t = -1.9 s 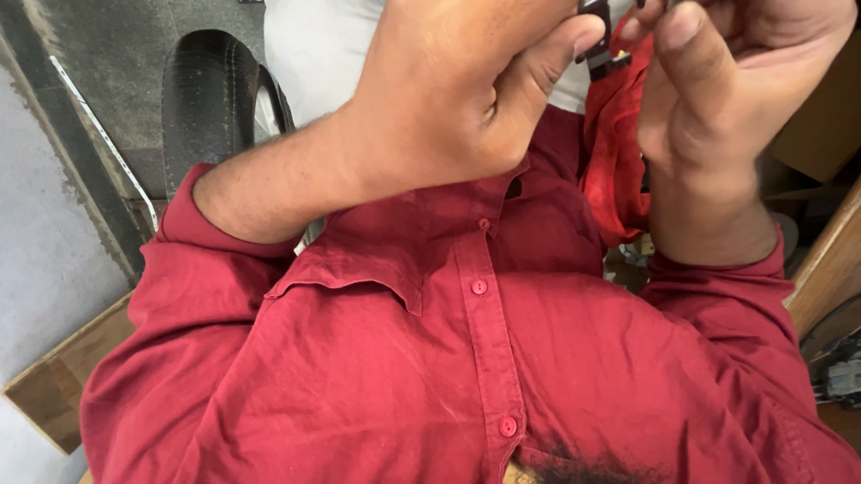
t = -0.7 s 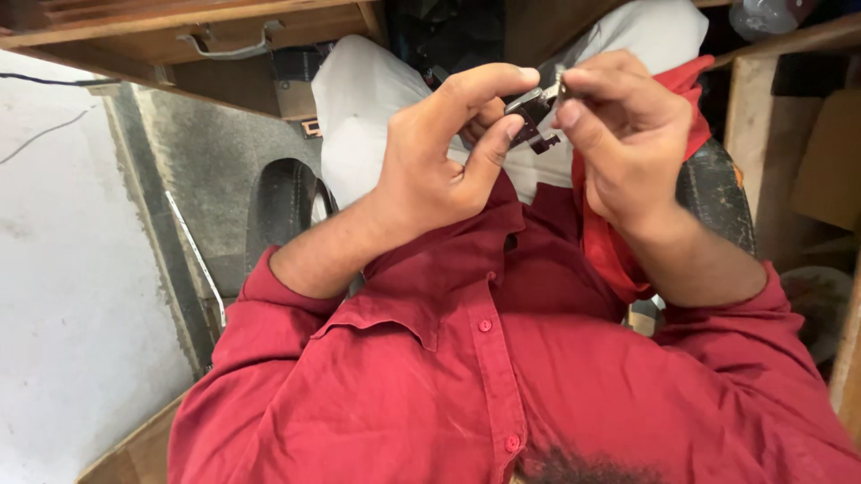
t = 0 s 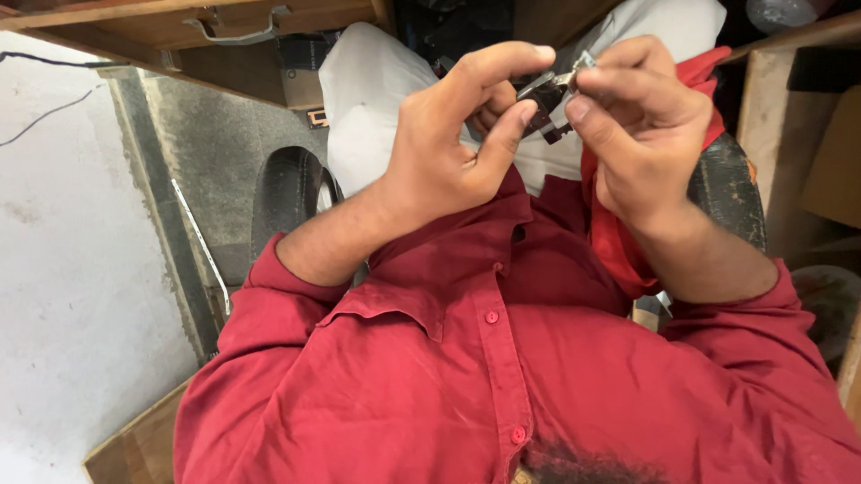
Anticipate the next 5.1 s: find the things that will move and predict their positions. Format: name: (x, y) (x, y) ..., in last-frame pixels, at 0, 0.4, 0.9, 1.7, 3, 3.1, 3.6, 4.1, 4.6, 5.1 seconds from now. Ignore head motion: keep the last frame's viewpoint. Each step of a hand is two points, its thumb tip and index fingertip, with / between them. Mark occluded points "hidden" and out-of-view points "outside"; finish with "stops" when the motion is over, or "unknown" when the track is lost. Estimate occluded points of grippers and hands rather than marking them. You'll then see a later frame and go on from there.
small dark hinged metal mechanism: (549, 101) (547, 104) (561, 94) (558, 99) (555, 98) (557, 94) (553, 96) (551, 101) (561, 92) (569, 63)
left hand: (525, 105)/(528, 59) (531, 102)/(536, 49) (529, 98)/(541, 53) (533, 99)/(544, 46) (534, 103)/(532, 56) (533, 102)/(531, 57) (533, 103)/(532, 58) (535, 99)/(535, 52) (535, 93)/(544, 42) (532, 76)/(536, 13)
right hand: (575, 101)/(582, 75) (570, 99)/(553, 80) (576, 88)/(579, 60) (596, 80)/(574, 68) (590, 82)/(585, 69) (592, 83)/(599, 69) (594, 78)/(585, 64) (578, 87)/(559, 78) (600, 67)/(580, 58) (612, 46)/(601, 35)

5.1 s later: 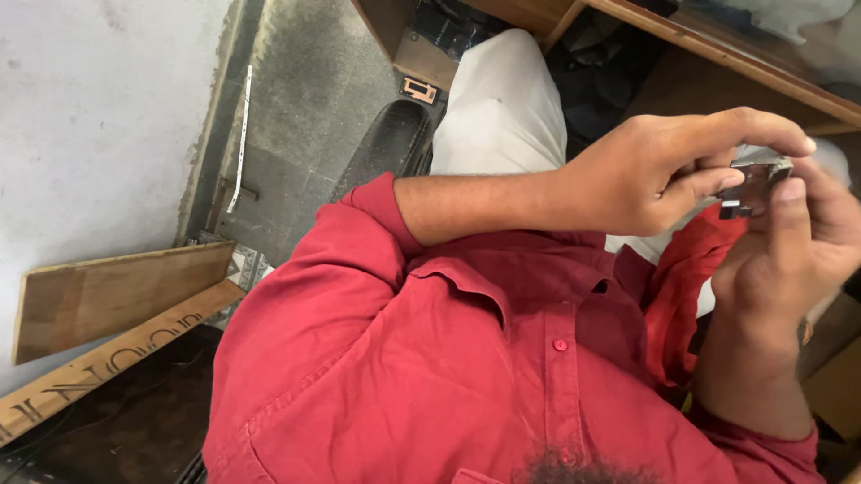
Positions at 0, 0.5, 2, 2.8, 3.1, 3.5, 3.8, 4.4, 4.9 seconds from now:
small dark hinged metal mechanism: (753, 186) (763, 174) (752, 175) (752, 189) (747, 197) (715, 194) (707, 204) (713, 240) (726, 243)
left hand: (728, 180)/(792, 139) (726, 170)/(797, 119) (733, 171)/(767, 137) (742, 184)/(773, 148) (732, 188)/(756, 152) (712, 168)/(730, 156) (714, 172)/(729, 177) (728, 217)/(755, 211) (736, 214)/(789, 218)
right hand: (783, 190)/(777, 176) (798, 196)/(805, 167) (790, 196)/(784, 165) (768, 192)/(760, 183) (784, 194)/(749, 188) (704, 245)/(803, 200) (698, 253)/(781, 214) (689, 277)/(765, 234) (713, 247)/(731, 227)

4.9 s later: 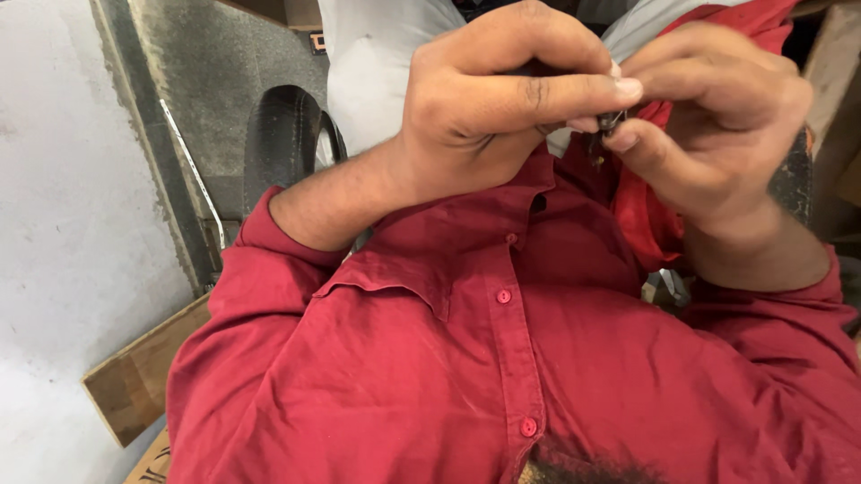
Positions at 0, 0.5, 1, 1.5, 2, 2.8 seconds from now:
small dark hinged metal mechanism: (605, 128) (615, 105) (625, 71) (628, 67) (612, 85) (619, 58)
left hand: (595, 93)/(632, 89) (598, 78)/(643, 65) (536, 74)/(625, 32) (533, 73)/(617, 31) (550, 70)/(629, 31) (578, 48)/(624, 8)
right hand: (606, 131)/(622, 93) (636, 98)/(633, 55) (647, 83)/(664, 25) (630, 86)/(688, 18) (641, 51)/(606, 71) (667, 3)/(627, 45)

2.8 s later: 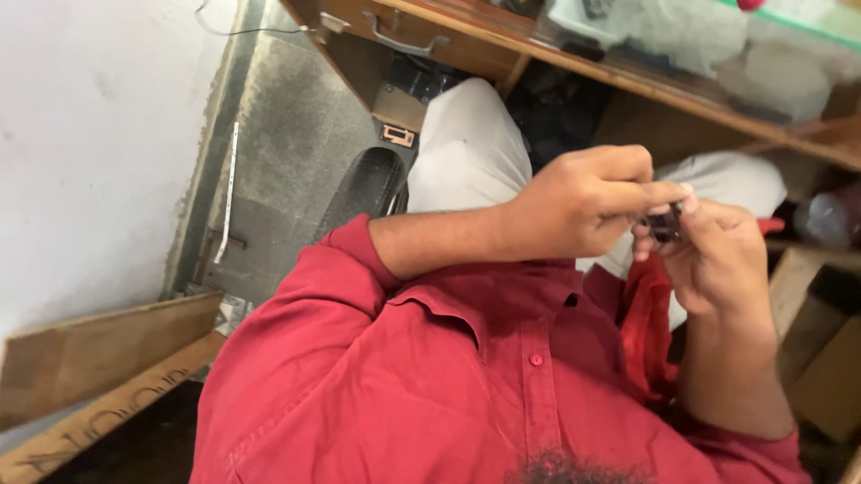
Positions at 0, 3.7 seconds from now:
small dark hinged metal mechanism: (663, 222) (412, 21)
left hand: (645, 204)/(686, 191) outside

